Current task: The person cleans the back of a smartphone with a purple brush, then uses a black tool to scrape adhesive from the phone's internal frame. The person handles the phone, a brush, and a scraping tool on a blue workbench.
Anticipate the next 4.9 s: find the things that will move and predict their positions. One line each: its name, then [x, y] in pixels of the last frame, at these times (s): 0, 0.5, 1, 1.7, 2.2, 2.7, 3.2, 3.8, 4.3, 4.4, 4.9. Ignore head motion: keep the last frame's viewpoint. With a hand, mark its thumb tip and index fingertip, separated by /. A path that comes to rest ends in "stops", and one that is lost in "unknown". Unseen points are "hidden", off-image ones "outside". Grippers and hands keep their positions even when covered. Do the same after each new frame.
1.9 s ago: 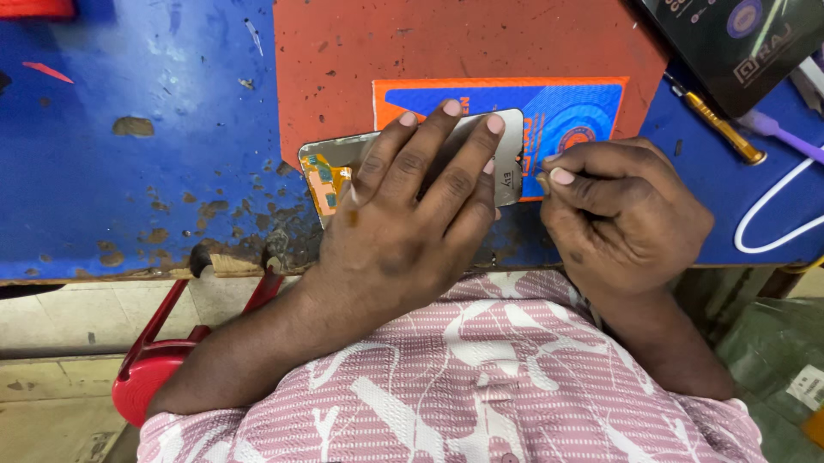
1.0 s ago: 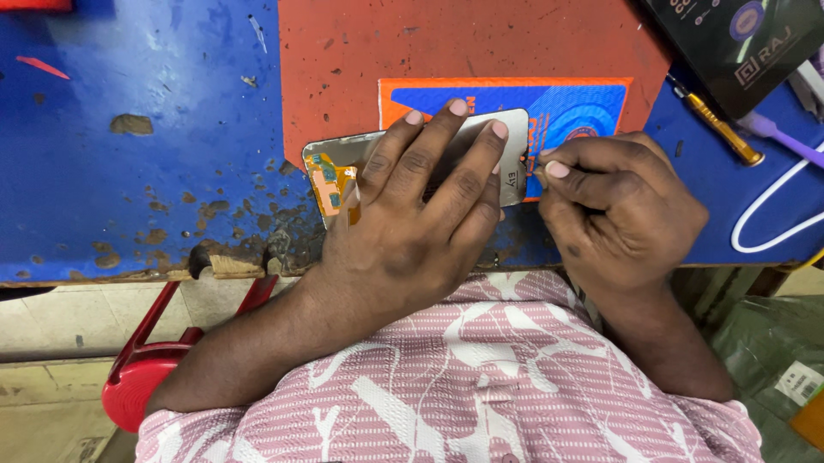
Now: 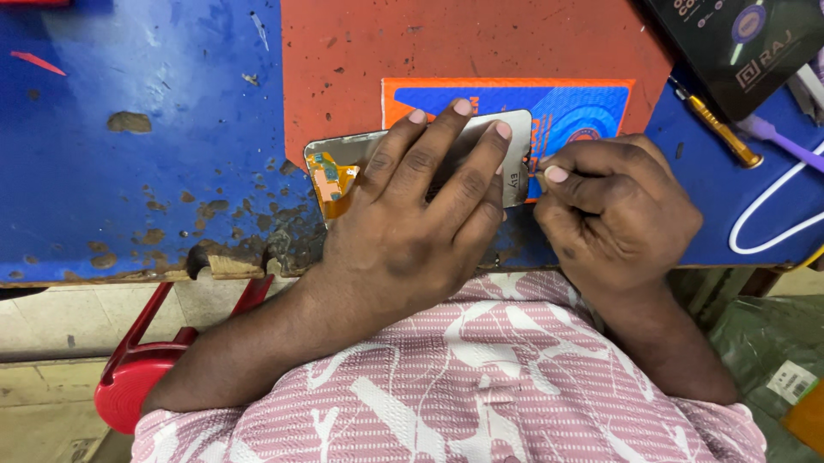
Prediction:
smartphone display panel: [418, 170] [421, 170] [423, 169] [421, 169] [408, 152] [401, 141] stops
thin metal scraping blade: [537, 174] [540, 171] [542, 170] [537, 171] [554, 175] hidden hidden hidden hidden hidden [516, 165]
left hand: [481, 211]/[476, 184] [482, 210]/[474, 186] [486, 211]/[475, 183] [479, 204]/[477, 182] [459, 209]/[468, 180] [495, 270]/[509, 246] [496, 262]/[493, 241] [489, 266]/[497, 232] [470, 212]/[478, 180] [470, 211]/[482, 180] [475, 206]/[484, 179]
right hand: [543, 177]/[567, 191] [545, 172]/[569, 183] [546, 168]/[570, 179] [541, 174]/[566, 186] [557, 175]/[588, 187] [546, 246]/[575, 241] [519, 264]/[531, 235] [527, 232]/[541, 222] [543, 181]/[547, 175] [546, 177]/[548, 173] [553, 177]/[546, 170]

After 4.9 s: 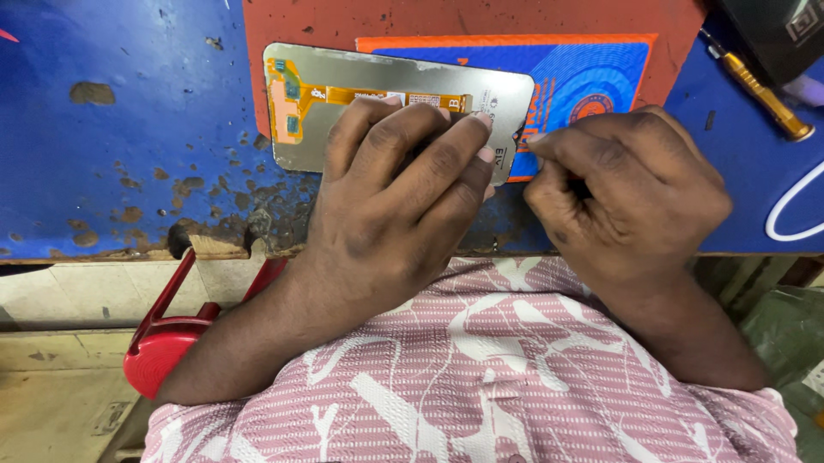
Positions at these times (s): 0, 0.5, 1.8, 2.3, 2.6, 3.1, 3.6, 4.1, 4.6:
thin metal scraping blade: [524, 141] [525, 140] [525, 145] [523, 147] [520, 180] [515, 239] [529, 154] [531, 151] [534, 151]
left hand: [475, 188]/[483, 158] [478, 187]/[487, 155] [482, 185]/[488, 155] [483, 183]/[485, 154] [502, 214]/[492, 169] [481, 242]/[476, 247] [471, 211]/[481, 186] [478, 211]/[482, 193] [476, 212]/[483, 195]
right hand: [565, 154]/[556, 147] [561, 151]/[554, 146] [559, 150]/[554, 146] [559, 150]/[554, 142] [541, 177]/[552, 173] [517, 239]/[530, 219] [547, 151]/[572, 154] [540, 152]/[572, 154] [536, 146]/[576, 153]

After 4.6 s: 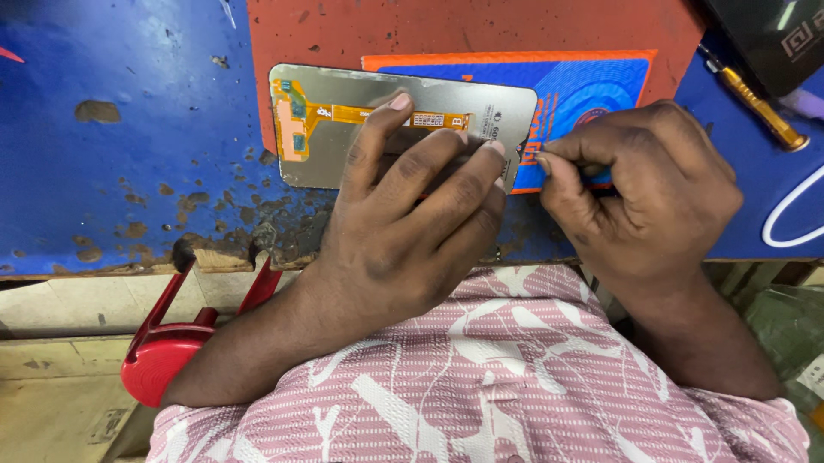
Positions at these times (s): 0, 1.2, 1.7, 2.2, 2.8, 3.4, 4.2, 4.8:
smartphone display panel: [400, 130] [354, 141] [350, 155] [366, 185] [434, 143] [434, 143] [441, 155] [441, 156]
orange and blue screen box: [506, 120] [506, 120] [438, 50] outside stops
thin metal scraping blade: [533, 152] [591, 153] [471, 204] [530, 112] hidden hidden [551, 135] [551, 135]
left hand: [476, 214]/[482, 196] [435, 204]/[423, 130] [335, 107]/[318, 83] [366, 157]/[365, 122] [556, 236]/[561, 208] [562, 236]/[552, 195] [491, 199]/[517, 154] [497, 200]/[523, 151]
right hand: [535, 147]/[574, 154] [599, 149]/[624, 158] [479, 200]/[503, 186] [553, 108]/[574, 109] [559, 196]/[584, 198] [591, 212]/[603, 210] [568, 139]/[579, 137] [569, 139]/[578, 135]

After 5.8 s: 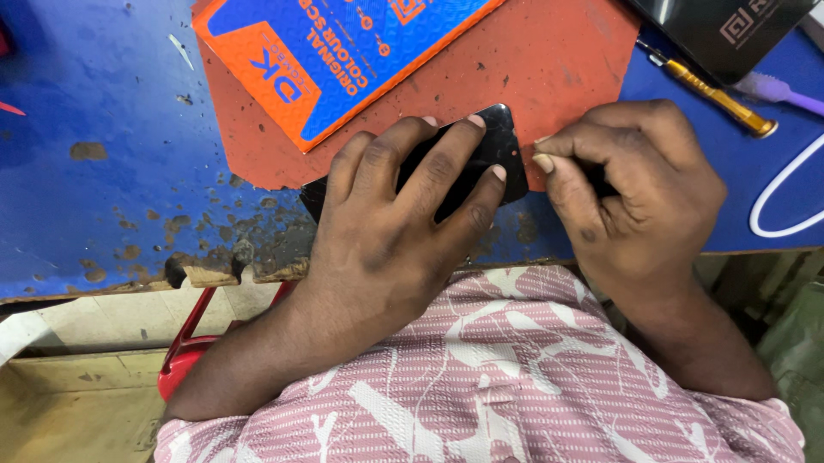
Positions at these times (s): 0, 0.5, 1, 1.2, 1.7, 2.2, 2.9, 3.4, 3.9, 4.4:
smartphone display panel: [418, 181] [419, 181] [419, 182] [421, 181] [415, 183] [427, 182] [362, 186] [385, 208] [397, 195] [406, 190]
purple toothbrush: [797, 99] [797, 99] [797, 99] [797, 99] [797, 99] [797, 99] outside outside [605, 77] [645, 72]
thin metal scraping blade: [529, 147] [531, 146] [530, 147] [532, 146] [552, 140] hidden hidden hidden hidden hidden
left hand: [480, 215]/[494, 173] [479, 221]/[495, 175] [479, 219]/[498, 173] [477, 226]/[492, 180] [480, 223]/[495, 154] [474, 208]/[427, 119] [382, 163]/[328, 111] [411, 182]/[388, 117] [416, 188]/[418, 122] [428, 177]/[409, 133]
right hand: [552, 149]/[561, 147] [555, 148]/[562, 145] [552, 148]/[560, 148] [555, 148]/[560, 146] [571, 141]/[585, 140] [635, 152]/[626, 142] outside [738, 140]/[766, 122] [629, 136]/[650, 115] [633, 141]/[658, 116]

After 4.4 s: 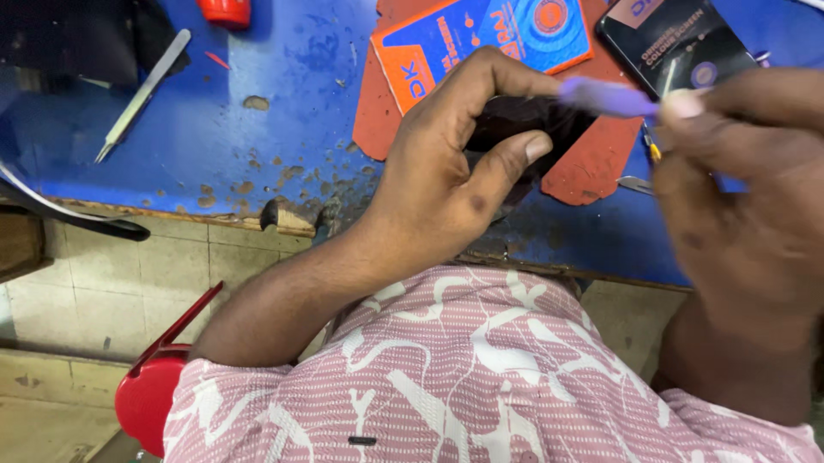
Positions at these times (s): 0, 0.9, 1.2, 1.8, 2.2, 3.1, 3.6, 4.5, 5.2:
smartphone display panel: [518, 152] [504, 160] [518, 164] [488, 149] [455, 160] [458, 176] stops
purple toothbrush: [669, 111] [725, 107] [674, 140] [673, 139] [692, 153] [621, 195] [618, 192] [618, 201] [612, 199]
left hand: [536, 145]/[531, 113] [521, 144]/[525, 101] [542, 145]/[540, 83] [502, 126]/[467, 118] [501, 194]/[508, 148] [532, 224]/[532, 124] [537, 234]/[538, 130] [534, 231]/[532, 130] [533, 227]/[535, 129]
right hand: [666, 144]/[681, 131] [685, 152]/[708, 135] [675, 143]/[693, 131] [670, 144]/[693, 133] [691, 166]/[714, 153] [612, 191]/[626, 189] [610, 186]/[625, 184] [607, 194]/[618, 188] [604, 195]/[617, 190]

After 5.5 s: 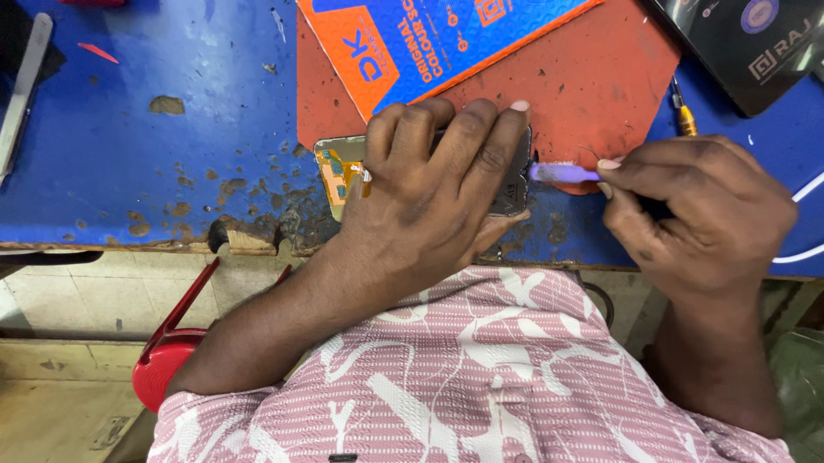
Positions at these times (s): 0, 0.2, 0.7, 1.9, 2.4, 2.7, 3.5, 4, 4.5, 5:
smartphone display panel: [424, 175] [424, 174] [423, 172] [453, 215] [457, 210] [459, 213] [468, 217] [464, 226] [467, 235] [456, 232]
purple toothbrush: [614, 177] [615, 176] [614, 177] [611, 158] [608, 155] [613, 161] [750, 131] [770, 100] [683, 99] [640, 87]
left hand: [518, 224]/[513, 109] [515, 223]/[512, 108] [515, 221]/[512, 104] [363, 219]/[526, 77] [368, 201]/[532, 88] [367, 215]/[546, 82] [376, 150]/[551, 108] [396, 141]/[506, 129] [421, 155]/[520, 169] [431, 163]/[514, 182]
right hand: [607, 178]/[619, 170] [606, 177]/[619, 167] [611, 178]/[620, 170] [591, 168]/[589, 165] [620, 185]/[615, 175] [634, 185]/[627, 176] [671, 143]/[691, 137] [703, 117]/[725, 104] [686, 82]/[704, 78] [655, 39]/[626, 63]

